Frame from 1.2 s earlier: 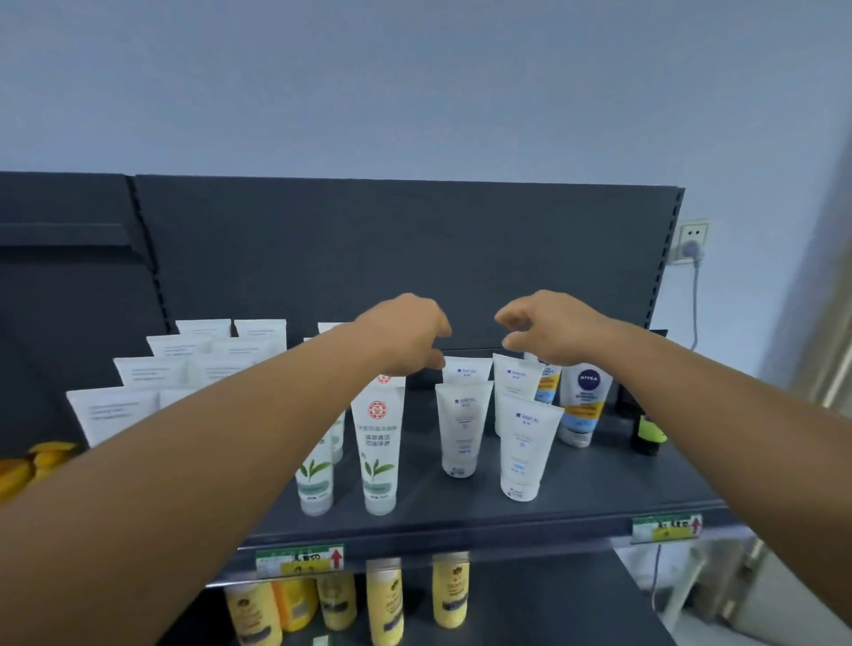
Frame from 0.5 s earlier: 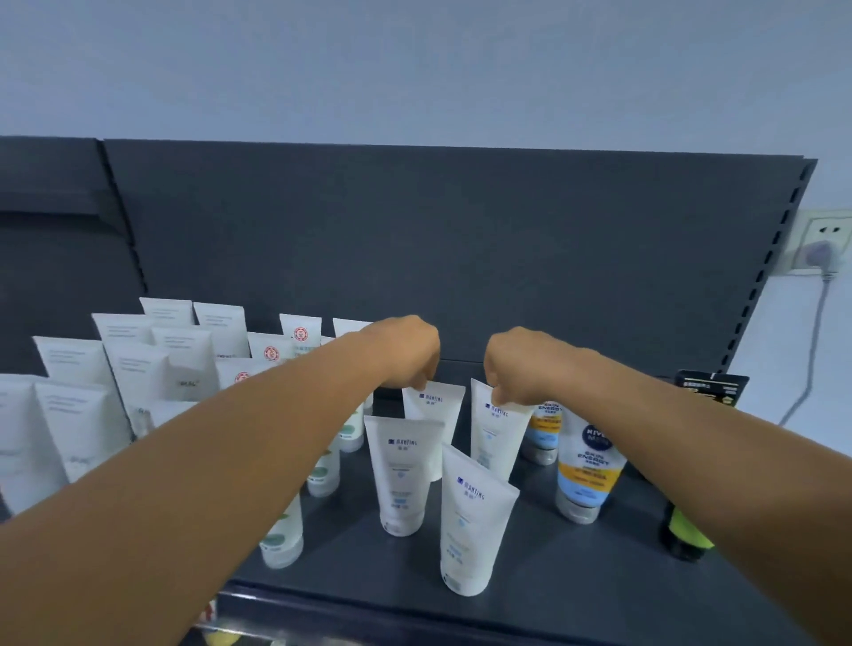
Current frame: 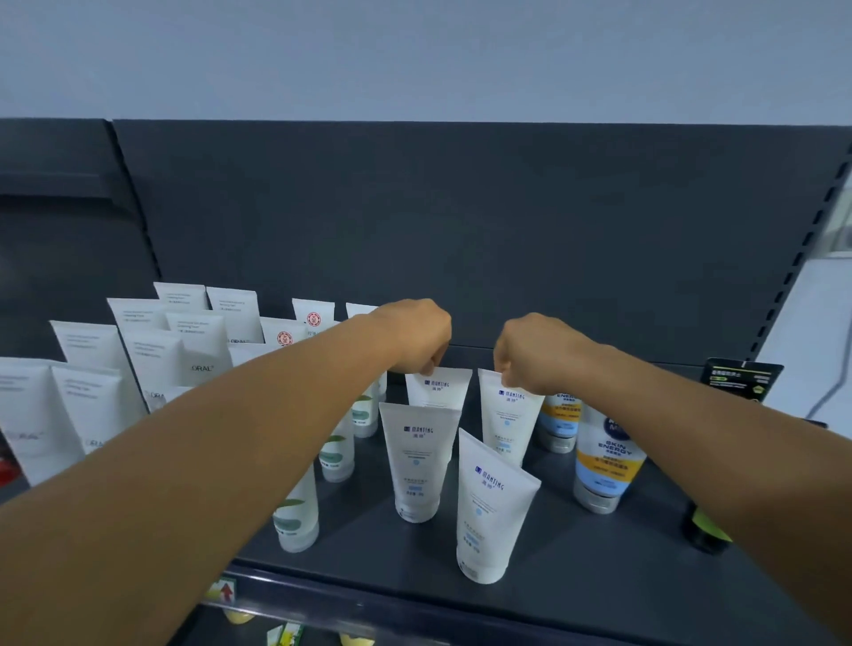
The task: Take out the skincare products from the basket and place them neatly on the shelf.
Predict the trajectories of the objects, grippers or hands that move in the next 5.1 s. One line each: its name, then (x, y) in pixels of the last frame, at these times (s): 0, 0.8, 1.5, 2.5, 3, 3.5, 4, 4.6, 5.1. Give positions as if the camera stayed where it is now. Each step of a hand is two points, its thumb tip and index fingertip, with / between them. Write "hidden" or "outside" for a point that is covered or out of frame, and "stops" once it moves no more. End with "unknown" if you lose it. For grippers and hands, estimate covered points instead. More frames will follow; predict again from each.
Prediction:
white tube with blue logo: (418, 459) (416, 463) (399, 496) (403, 465) stops
white tube with blue logo: (490, 509) (490, 509) (487, 507) (505, 531) stops
white tube with blue logo: (509, 418) (492, 400) stops
Nivea Men white and yellow tube: (607, 461) (607, 461) (607, 461) (607, 461) (622, 461) (617, 512) (618, 515) (636, 538) (671, 565)
Nivea Men white and yellow tube: (560, 421) (560, 421) (560, 421) (560, 421) (560, 421) (615, 401) (591, 399) (611, 427) (606, 420)
left hand: (428, 365)/(430, 361) (428, 403)/(428, 388) (399, 426)/(409, 418) (594, 418)/(600, 390) (599, 405)/(596, 413) (597, 452)/(591, 446) (594, 450)/(578, 447) (604, 466)/(595, 462) (754, 460)/(731, 416)
right hand: (521, 370)/(512, 369) (461, 412)/(483, 418) (505, 446)/(500, 455) (675, 406)/(652, 377) (650, 413)/(643, 408) (636, 390)/(623, 387) (618, 368)/(599, 371) (622, 389)/(605, 393) (729, 343)/(713, 308)

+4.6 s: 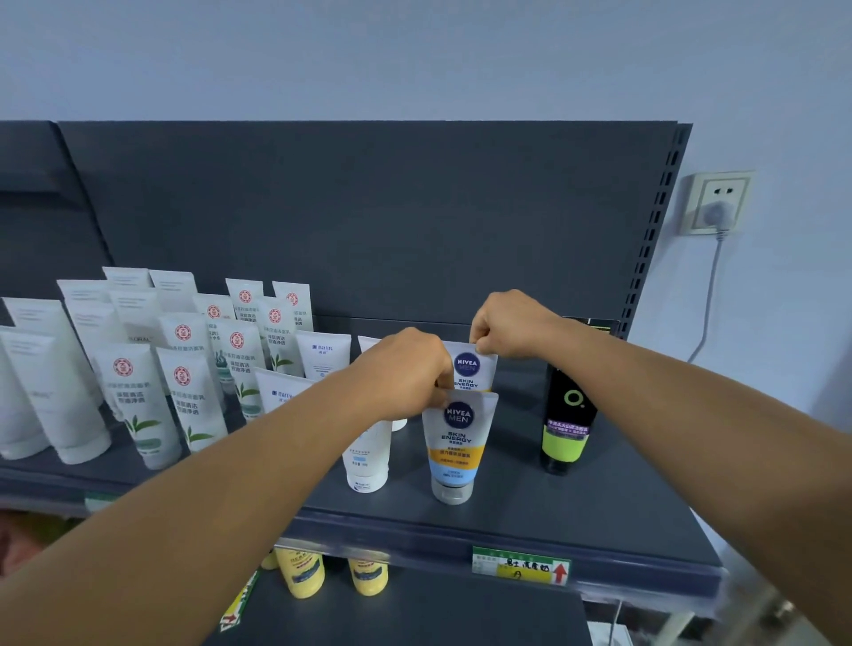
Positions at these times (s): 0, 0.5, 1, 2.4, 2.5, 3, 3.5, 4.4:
Nivea Men white and yellow tube: (455, 445) (471, 459) stops
black and green men's tube: (570, 414) (570, 414) (574, 412) (593, 452) stops
black and green men's tube: (596, 329) (596, 329) (593, 339) (599, 366) (597, 364) (584, 364) (566, 376) (580, 369)
left hand: (446, 397)/(445, 395) (542, 381)/(540, 353) (560, 360)/(566, 359) (586, 391)/(586, 397) (583, 390)/(589, 392) (553, 343)/(533, 355) (545, 349)/(534, 346) (555, 340)/(557, 340)
right hand: (485, 342)/(476, 347) (561, 300)/(558, 274) (608, 333)/(603, 322) (617, 353)/(584, 331) (627, 349)/(573, 339) (584, 339)/(565, 333) (577, 347)/(576, 351) (605, 350)/(614, 361)

